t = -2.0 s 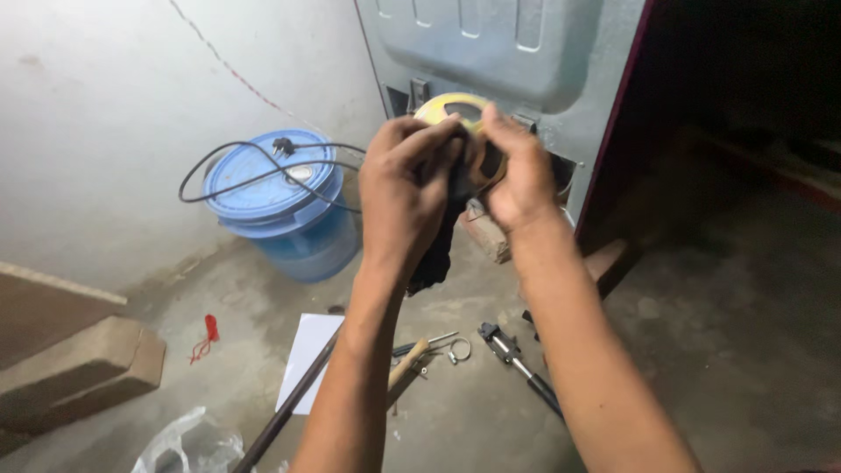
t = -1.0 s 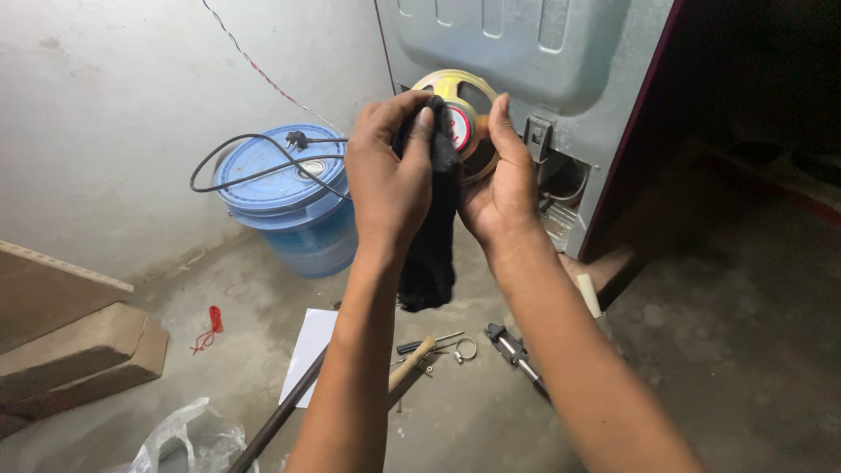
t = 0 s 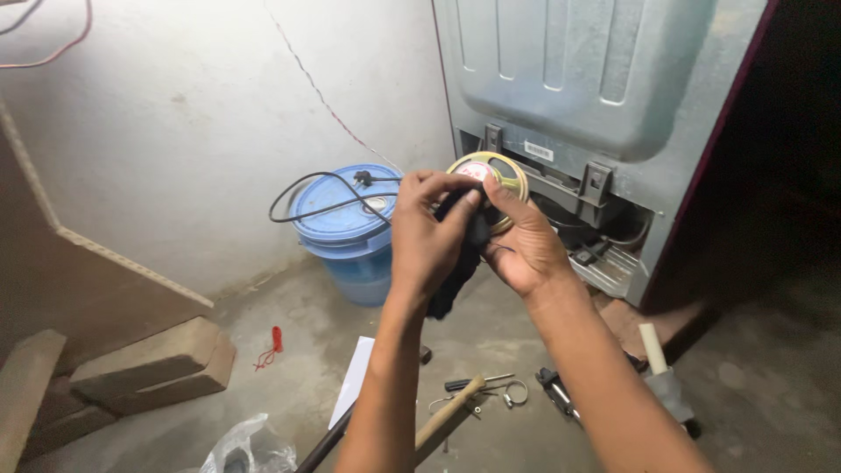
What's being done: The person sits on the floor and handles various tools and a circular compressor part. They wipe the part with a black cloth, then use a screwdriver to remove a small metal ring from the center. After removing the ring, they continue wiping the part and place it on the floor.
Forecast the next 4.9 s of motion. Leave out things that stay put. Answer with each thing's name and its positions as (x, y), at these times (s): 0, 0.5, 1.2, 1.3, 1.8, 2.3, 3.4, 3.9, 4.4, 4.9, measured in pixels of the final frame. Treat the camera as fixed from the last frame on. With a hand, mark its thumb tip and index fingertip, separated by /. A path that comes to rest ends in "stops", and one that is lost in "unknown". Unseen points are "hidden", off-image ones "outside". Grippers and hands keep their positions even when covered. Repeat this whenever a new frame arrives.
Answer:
small round speaker with brass frame: (489, 187) (476, 189) (451, 180) (445, 183) (437, 179) (431, 177) (429, 177) (425, 169) (420, 192) (428, 190)
black cloth: (459, 256) (453, 264) (429, 256) (421, 256) (405, 238) (356, 271) (428, 238) (419, 231) (385, 253) (404, 251)
left hand: (472, 198)/(468, 184) (458, 200)/(464, 174) (410, 187)/(408, 175) (406, 188)/(404, 176) (416, 182)/(400, 168) (408, 183)/(386, 163) (412, 186)/(412, 170) (425, 179)/(425, 167) (396, 179)/(393, 173) (414, 182)/(407, 175)
right hand: (495, 181)/(482, 170) (473, 185)/(469, 170) (476, 178)/(455, 161) (469, 179)/(449, 164) (455, 179)/(443, 161) (456, 169)/(428, 162) (441, 175)/(427, 168) (436, 171)/(423, 167) (424, 182)/(415, 192) (423, 181)/(421, 182)

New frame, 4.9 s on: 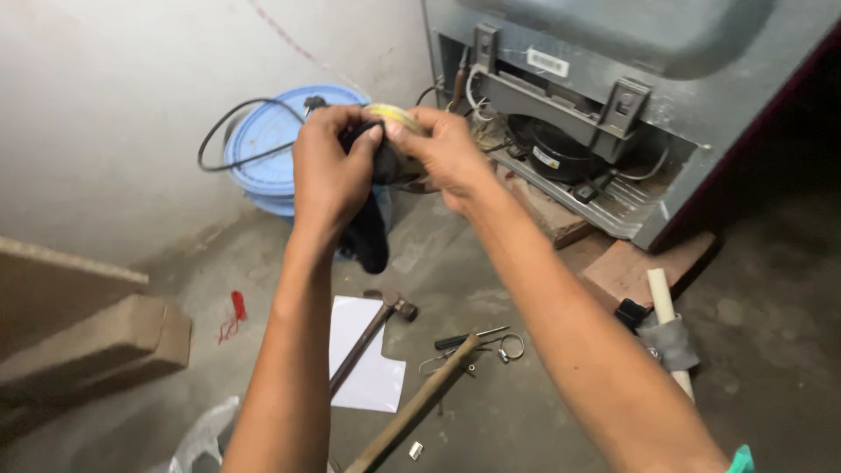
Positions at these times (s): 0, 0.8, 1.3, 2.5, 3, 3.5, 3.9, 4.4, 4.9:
small round speaker with brass frame: (394, 137) (406, 122) (411, 126) (394, 163) (409, 130) (420, 162) (423, 145) (390, 123) (400, 89)
black cloth: (369, 221) (373, 211) (362, 214) (333, 229) (365, 222) (370, 211) (341, 221) (341, 204) (365, 187)
left hand: (376, 128)/(365, 117) (395, 124)/(388, 108) (395, 128)/(389, 113) (366, 138)/(362, 124) (367, 129)/(367, 122) (392, 143)/(390, 124) (393, 144)/(393, 126) (353, 99)/(344, 85) (351, 90)/(348, 61)
right hand: (388, 125)/(384, 126) (406, 106)/(394, 115) (420, 90)/(408, 101) (402, 135)/(397, 109) (439, 94)/(425, 96) (433, 88)/(428, 126) (451, 73)/(443, 113) (419, 72)/(407, 91) (453, 58)/(422, 56)

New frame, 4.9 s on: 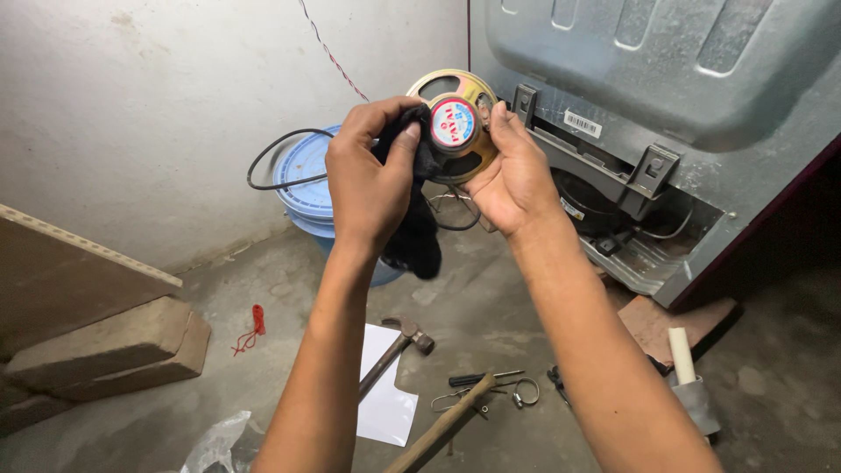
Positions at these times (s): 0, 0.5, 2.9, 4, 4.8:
small round speaker with brass frame: (452, 126) (450, 127) hidden hidden (491, 202)
black cloth: (414, 217) (416, 236) (490, 280) (524, 437) (514, 425)
left hand: (411, 127)/(412, 100) (432, 134)/(431, 115) (509, 219)/(501, 212) (542, 398)/(539, 395) (491, 381)/(493, 379)
right hand: (505, 102)/(475, 98) (476, 111)/(453, 107) (487, 197)/(489, 195) unknown

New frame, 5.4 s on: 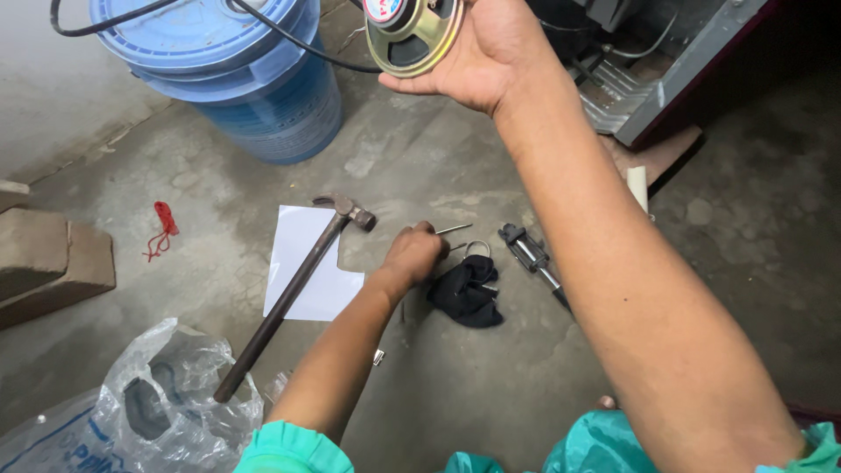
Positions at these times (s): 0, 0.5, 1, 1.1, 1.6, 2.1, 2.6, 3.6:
small round speaker with brass frame: (411, 26) outside outside outside outside outside outside outside
small metal screw: hidden hidden (416, 217) (405, 196) outside outside outside outside
left hand: (432, 257)/(442, 253) (418, 262)/(418, 256) (432, 220)/(430, 219) (421, 185)/(422, 189) outside outside outside outside

